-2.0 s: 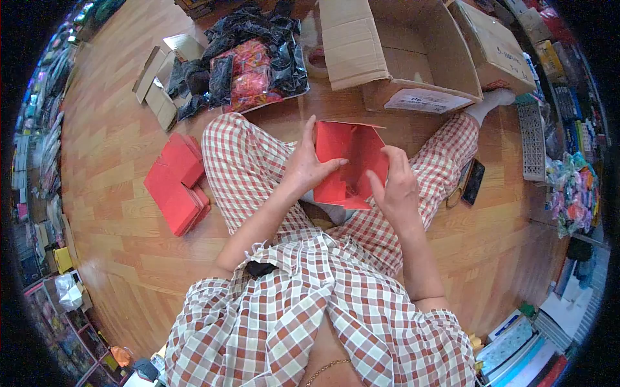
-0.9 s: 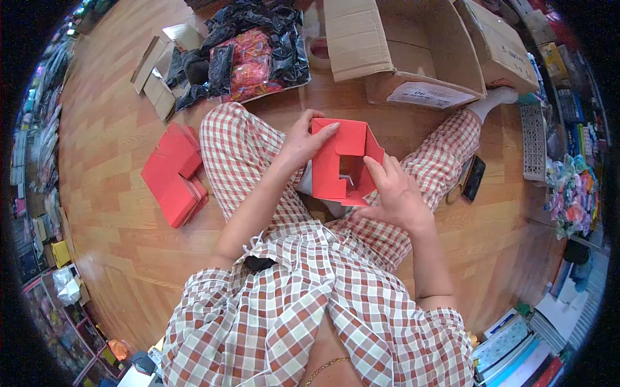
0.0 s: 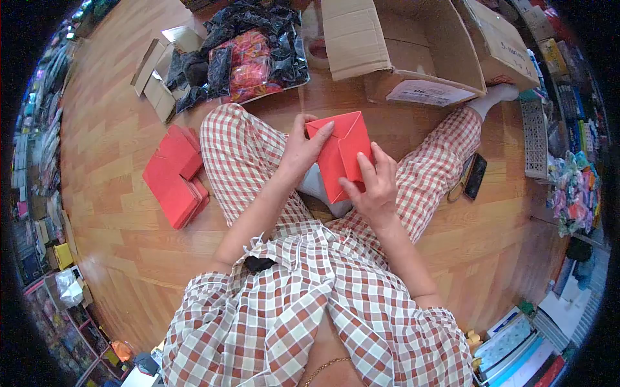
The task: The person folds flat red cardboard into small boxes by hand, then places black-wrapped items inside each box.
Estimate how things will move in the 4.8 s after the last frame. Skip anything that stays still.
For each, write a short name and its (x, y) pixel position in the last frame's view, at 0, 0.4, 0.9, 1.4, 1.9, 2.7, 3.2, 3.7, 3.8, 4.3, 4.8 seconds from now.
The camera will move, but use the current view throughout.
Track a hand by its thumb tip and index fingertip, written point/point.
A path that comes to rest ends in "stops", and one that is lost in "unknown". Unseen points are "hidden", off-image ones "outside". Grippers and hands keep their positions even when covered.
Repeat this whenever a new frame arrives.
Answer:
red cardboard box: (341, 155) (345, 151) (345, 145) (354, 140) (351, 139) (352, 150) (348, 148) (347, 150) (346, 149) (335, 122) (344, 128)
left hand: (332, 124)/(319, 121) (346, 153)/(320, 114) (345, 153)/(316, 109) (347, 146)/(311, 94) (344, 144)/(305, 92) (331, 138)/(298, 108) (327, 157)/(335, 136) (327, 163)/(334, 141) (327, 161)/(334, 140) (344, 175)/(356, 163) (319, 159)/(327, 153)
right hand: (345, 177)/(361, 155) (356, 160)/(369, 146) (360, 151)/(373, 137) (372, 146)/(389, 128) (377, 149)/(383, 135) (374, 151)/(389, 137) (368, 150)/(388, 135) (367, 150)/(387, 133) (367, 152)/(387, 133) (408, 146)/(402, 135) (377, 131)/(379, 127)

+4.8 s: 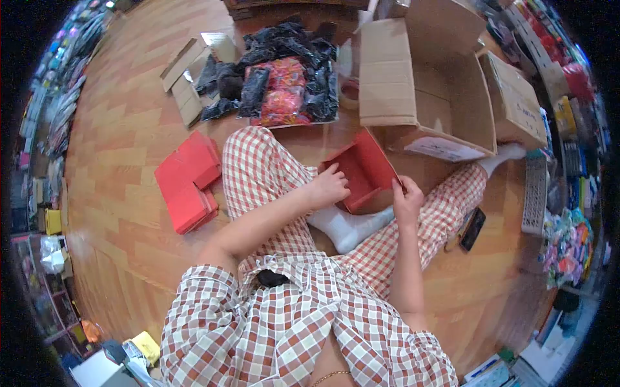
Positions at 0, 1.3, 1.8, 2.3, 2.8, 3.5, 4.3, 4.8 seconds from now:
red cardboard box: (362, 172) (369, 172) (369, 171) (367, 170) (366, 172) (365, 177) (364, 174) (349, 162)
black plastic-wrapped packets: (254, 92) (279, 88) (278, 99) (269, 87) (288, 66) (305, 79) (364, 187) (355, 169)
left hand: (333, 196)/(342, 192) (265, 100)/(271, 75) (260, 117)/(271, 84) (261, 101)/(258, 79) (301, 75)/(293, 65) (325, 94)/(308, 69) (351, 190)/(371, 169) (348, 175)/(355, 155)
right hand: (393, 180)/(395, 177) (398, 188)/(397, 187) (396, 187)/(399, 182) (395, 180)/(395, 178) (395, 184)/(393, 182) (397, 182)/(397, 181) (387, 170)/(382, 167) (370, 179)/(389, 170)

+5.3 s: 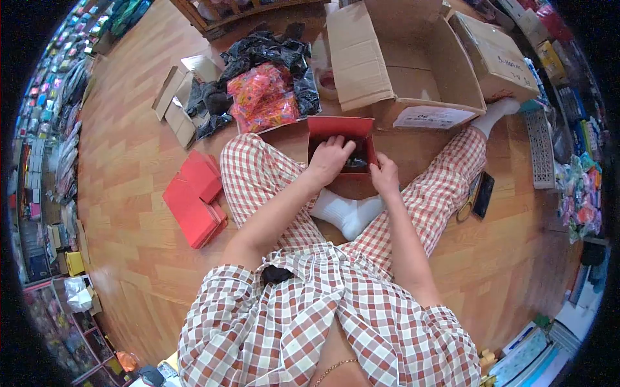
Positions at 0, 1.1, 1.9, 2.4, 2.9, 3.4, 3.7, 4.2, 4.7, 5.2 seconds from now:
red cardboard box: (340, 147) (345, 158) (352, 164) (351, 167) (358, 172) stops
left hand: (342, 156)/(350, 143) (319, 156)/(312, 138) (335, 155)/(339, 144) (329, 164)/(336, 149) (335, 178)/(359, 162) (342, 197)/(356, 163) (341, 190)/(357, 165) (341, 183)/(358, 165) stops
right hand: (374, 165)/(370, 155) (373, 168)/(379, 159) (366, 176)/(375, 167) (375, 176)/(375, 170) (377, 175)/(386, 165) (380, 177)/(382, 173) stops

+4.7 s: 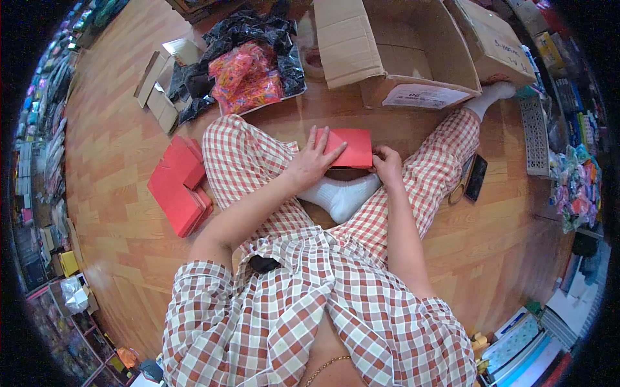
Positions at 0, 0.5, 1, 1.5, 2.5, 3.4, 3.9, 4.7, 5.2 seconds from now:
red cardboard box: (346, 150) (347, 150) (346, 149) (347, 151) (347, 150) (353, 130) (361, 134) (383, 127) (378, 132)
red cardboard box: (177, 184) (177, 184) (177, 184) (177, 184) (177, 184) (177, 184) (177, 184) (182, 178) (202, 126)
left hand: (327, 160)/(345, 144) (325, 161)/(346, 143) (325, 162)/(346, 143) (334, 169)/(346, 145) (333, 165)/(346, 144) (275, 125)/(269, 104) (194, 185)/(162, 185) (168, 171)/(163, 162) (134, 155)/(145, 137)
right hand: (371, 156)/(370, 151) (371, 158)/(371, 153) (361, 170)/(361, 148) (362, 170)/(360, 149) (360, 169)/(359, 151) (372, 152)/(382, 111) (388, 145)/(400, 114) (386, 148)/(402, 125) (350, 138)/(347, 125)

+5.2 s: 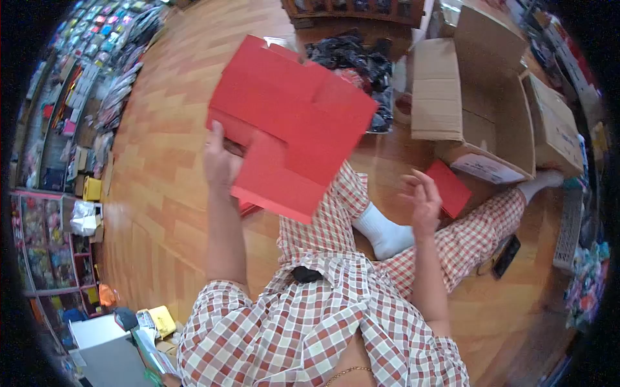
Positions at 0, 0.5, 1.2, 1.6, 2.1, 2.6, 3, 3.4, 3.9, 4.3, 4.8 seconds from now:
red cardboard box: (288, 124) (403, 175) (420, 187) (413, 183) (415, 185) (410, 180) (404, 179) (401, 178) (395, 182) (385, 178) (398, 186)
left hand: (214, 121)/(231, 110) (332, 119)/(343, 112) (384, 161)/(392, 142) (388, 135)/(399, 130) (380, 149)/(392, 141) (384, 158)/(382, 139) (382, 157)/(382, 142) (388, 171)/(375, 138) (391, 178)/(371, 141) (375, 165)/(361, 131) (386, 178)/(389, 144)
right hand: (414, 185)/(414, 173) (448, 195)/(445, 185) (459, 203)/(442, 183) (459, 183)/(438, 174) (438, 193)/(437, 178) (437, 212)/(441, 179) (433, 212)/(433, 180) (433, 213)/(432, 180) (430, 212)/(424, 181) (411, 220)/(415, 178) (407, 206)/(423, 181)

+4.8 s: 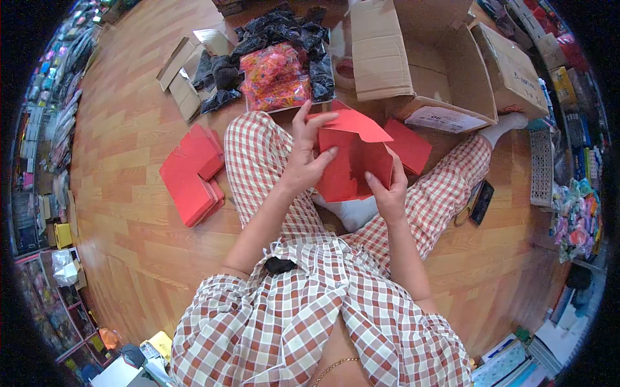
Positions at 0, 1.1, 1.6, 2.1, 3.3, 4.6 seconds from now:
red cardboard box: (354, 156) (355, 158) (349, 161) (344, 165) (344, 156) (347, 164)
left hand: (339, 151)/(335, 115) (323, 154)/(330, 130) (319, 144)/(325, 128) (319, 146)/(326, 123) (326, 146)/(332, 129) (345, 160)/(317, 114)
right hand: (368, 174)/(380, 146) (387, 159)/(386, 155) (387, 160)/(385, 149) (357, 199)/(368, 160) (356, 175)/(375, 150) (371, 161)/(376, 146)

